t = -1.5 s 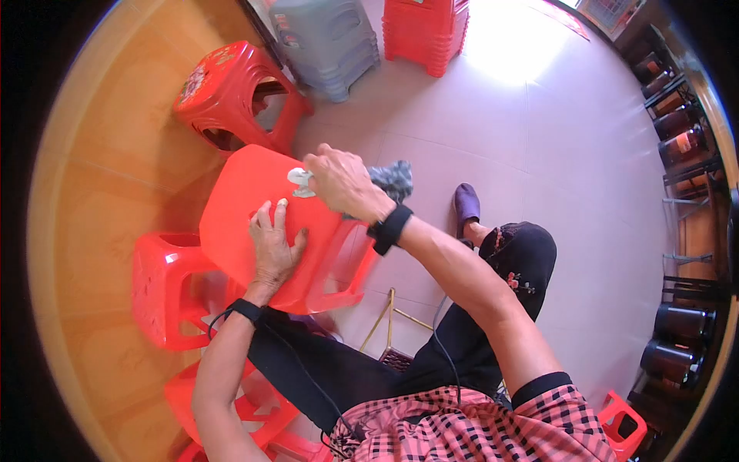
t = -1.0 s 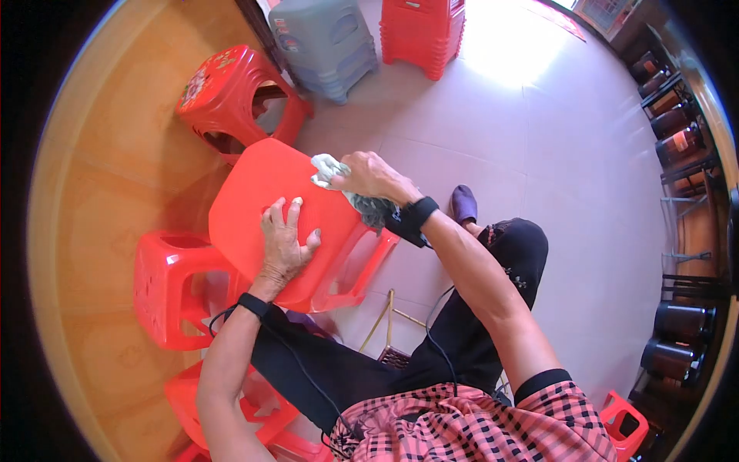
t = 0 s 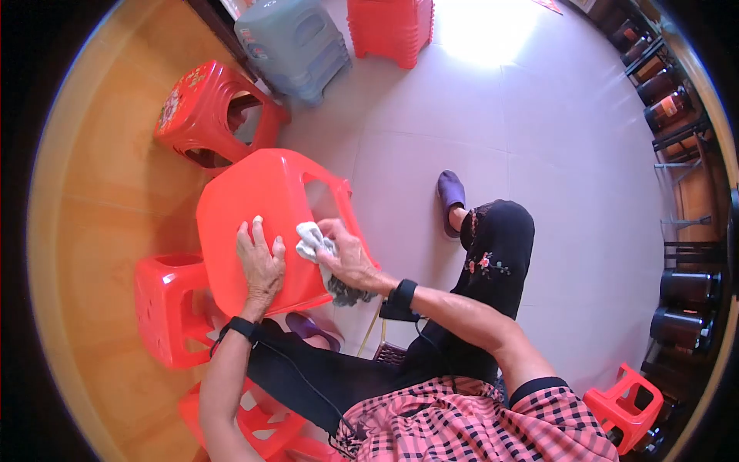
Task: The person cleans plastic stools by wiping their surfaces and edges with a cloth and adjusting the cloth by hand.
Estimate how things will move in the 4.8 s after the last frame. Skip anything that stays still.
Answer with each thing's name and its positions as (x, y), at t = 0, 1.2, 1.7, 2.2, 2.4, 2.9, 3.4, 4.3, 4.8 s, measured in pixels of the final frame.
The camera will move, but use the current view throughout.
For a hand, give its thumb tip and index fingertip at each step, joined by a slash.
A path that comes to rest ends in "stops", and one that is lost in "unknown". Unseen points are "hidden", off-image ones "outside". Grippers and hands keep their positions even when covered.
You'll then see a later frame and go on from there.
plain red plastic stool: (271, 229) (269, 228) (272, 222) (276, 217) (279, 218) (282, 221) (281, 218) (279, 211) (286, 209)
gray striped cloth: (346, 289) (345, 285) (317, 197) (345, 215) (351, 230) (381, 288) (380, 288) (335, 182) (369, 244)
white patterned cloth: (312, 241) (321, 242) (308, 154) (336, 183) (341, 205) (368, 265) (375, 260) (324, 150) (359, 218)
right hand: (317, 245)/(318, 226) (323, 246)/(330, 240) (308, 156)/(315, 153) (337, 182)/(337, 183) (347, 201)/(346, 202) (374, 259)/(373, 258) (376, 260)/(374, 265) (327, 153)/(329, 156) (355, 217)/(362, 218)

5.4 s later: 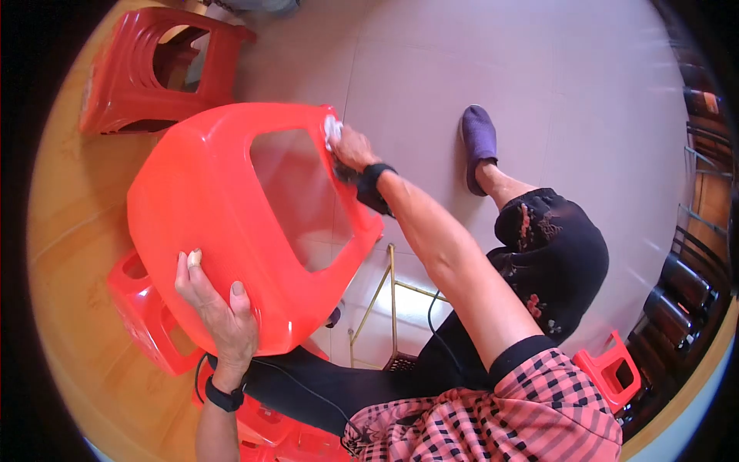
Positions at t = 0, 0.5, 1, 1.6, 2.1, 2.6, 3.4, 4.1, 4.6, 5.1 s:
plain red plastic stool: (240, 225) (231, 233) (223, 235) (219, 241) (223, 239) (225, 246) (219, 242) stops
gray striped cloth: (345, 172) (373, 254) (355, 283) (273, 179) (347, 315) (361, 298) (389, 313) (327, 327) (337, 307) (391, 300)
white patterned cloth: (333, 131) (368, 216) (328, 236) (229, 113) (308, 254) (318, 239) (382, 233) (371, 242) (438, 256) (444, 262)
left hand: (234, 279)/(193, 248) (231, 270)/(193, 246) (232, 259)/(189, 240) (234, 260)/(189, 244) (234, 260)/(190, 244) (233, 261)/(189, 245) (349, 316)/(346, 281) (275, 365)/(281, 345) (290, 338)/(288, 312) (403, 318)/(357, 265)
right hand: (329, 134)/(340, 131) (364, 216)/(374, 210) (329, 242)/(336, 227) (218, 113)/(236, 103) (308, 270)/(318, 241) (323, 233)/(324, 236) (425, 182)/(348, 208) (362, 220)/(346, 205) (464, 203)/(419, 204) (461, 205)/(406, 223)

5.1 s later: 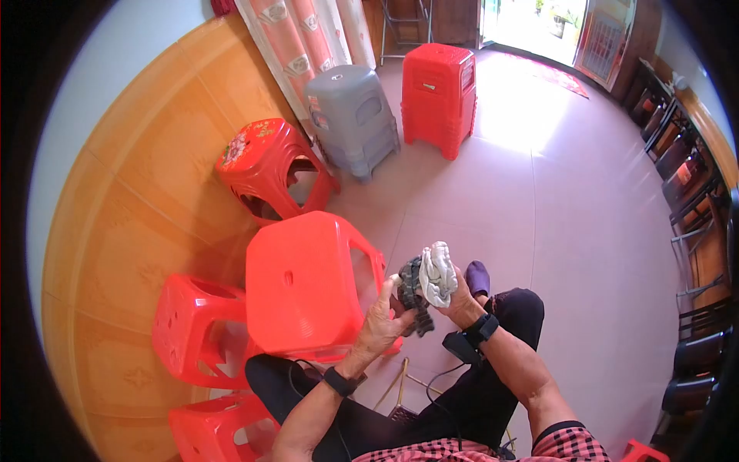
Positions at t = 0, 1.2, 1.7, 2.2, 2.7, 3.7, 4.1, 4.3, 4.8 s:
gray striped cloth: (413, 295) (403, 320) (381, 309) (384, 312) (404, 327) (398, 321) (398, 319) (401, 322) (382, 304)
white patterned cloth: (438, 275) (423, 267) (401, 286) (401, 276) (407, 284) (395, 286) (420, 258) (407, 274) (405, 296)
left hand: (417, 311)/(402, 273) (391, 297)/(401, 289) (373, 287)/(381, 275) (359, 284)/(368, 273) (379, 287)/(392, 279) (376, 291)/(380, 279) (383, 297)/(392, 292) (377, 291)/(391, 289) (378, 281)/(385, 266)
right hand: (443, 250)/(424, 251) (435, 247)/(424, 247) (407, 266)/(405, 269) (414, 255)/(408, 257) (422, 250)/(411, 253) (406, 285)/(404, 270) (426, 251)/(426, 251) (411, 273)/(406, 269) (421, 261)/(417, 257)

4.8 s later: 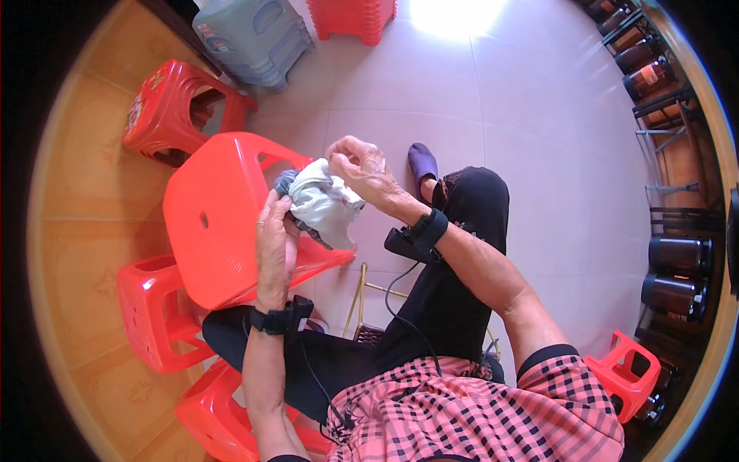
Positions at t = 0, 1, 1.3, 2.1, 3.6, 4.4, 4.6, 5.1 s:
plain red plastic stool: (231, 217) (231, 217) (231, 217) (232, 219) (226, 226) (205, 226) (221, 215) (227, 212)
gray striped cloth: (300, 219) (358, 267) (289, 173) (375, 238) (201, 180) (235, 262) (231, 266) (208, 137)
white patterned cloth: (324, 202) (330, 219) (330, 214) (344, 171) (187, 199) (202, 271) (213, 244) (202, 167)
left hand: (287, 194)/(293, 173) (298, 200)/(308, 170) (287, 202)/(294, 169) (210, 253)/(201, 244) (211, 268)/(188, 263) (166, 288)/(153, 275) (195, 262)/(183, 250) (226, 248)/(195, 234)
right hand: (334, 155)/(331, 151) (326, 147)/(310, 168) (329, 192)/(314, 195) (358, 154)/(323, 162) (208, 187)/(196, 165) (240, 315)/(219, 300) (250, 269)/(229, 254) (202, 139)/(205, 121)

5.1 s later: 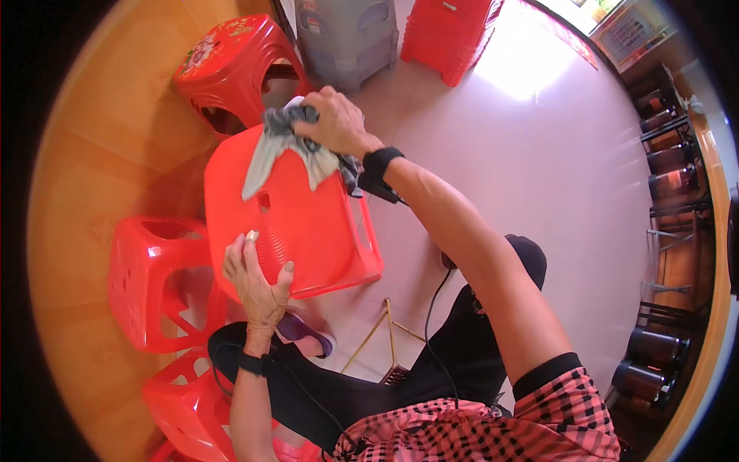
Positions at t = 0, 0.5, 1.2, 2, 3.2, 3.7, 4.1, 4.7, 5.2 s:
plain red plastic stool: (286, 214) (294, 205) (293, 212) (307, 214) (320, 234) (325, 219) (325, 214) (322, 234) (317, 232)
gray striped cloth: (303, 125) (335, 127) (377, 275) (375, 280) (398, 199) (402, 219) (408, 226) (399, 236) (407, 215)
white patterned cloth: (283, 156) (310, 145) (357, 259) (356, 285) (381, 204) (396, 220) (398, 230) (393, 225) (388, 232)
left hand: (292, 262)/(254, 231) (290, 251)/(257, 223) (282, 250)/(254, 223) (278, 263)/(260, 232) (330, 271)/(311, 224) (333, 272)/(309, 229) (332, 272)/(307, 226) (327, 261)/(314, 223) (325, 255)/(313, 219)
right hand: (297, 125)/(304, 104) (332, 119)/(341, 123) (372, 255)/(373, 244) (368, 262)/(360, 260) (392, 178)/(399, 180) (398, 202)/(403, 212) (405, 216)/(405, 228) (407, 213)/(401, 225) (398, 216)/(400, 213)

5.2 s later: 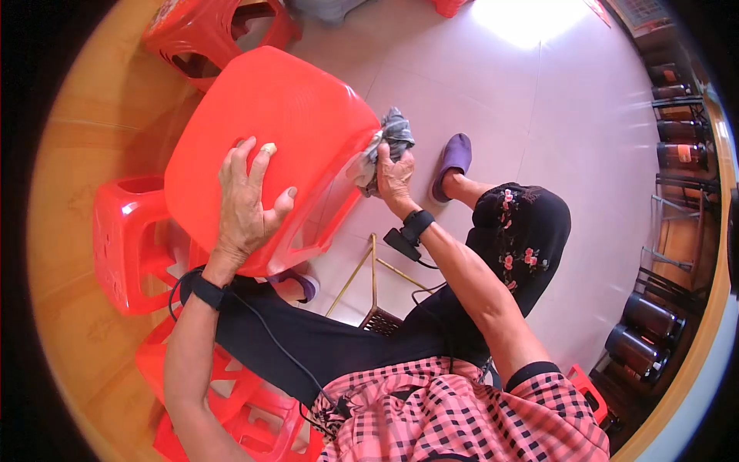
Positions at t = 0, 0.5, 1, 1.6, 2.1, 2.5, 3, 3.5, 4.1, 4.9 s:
plain red plastic stool: (273, 159) (275, 155) (282, 155) (292, 119) (301, 111) (304, 114) (291, 112) (281, 106) (264, 115) (286, 166)
gray striped cloth: (393, 139) (395, 160) (338, 252) (363, 178) (359, 209) (379, 155) (327, 237) (302, 242) (355, 22) (395, 88)
white patterned cloth: (369, 159) (379, 170) (327, 241) (351, 178) (353, 188) (367, 164) (329, 218) (290, 223) (323, 35) (371, 117)
left hand: (286, 188)/(270, 144) (288, 196)/(272, 148) (290, 191)/(273, 144) (298, 117)/(286, 79) (298, 110)/(288, 71) (293, 106)/(286, 70) (296, 105)/(285, 70) (299, 104)/(278, 72) (294, 102)/(270, 68) (350, 181)/(332, 136)
right hand: (380, 140)/(384, 137) (390, 151)/(396, 153) (340, 220)/(350, 230) (358, 166)/(366, 171) (364, 176)/(367, 182) (374, 147)/(377, 148) (331, 206)/(322, 216) (303, 206)/(300, 214) (340, 27)/(365, 16) (393, 122)/(419, 102)

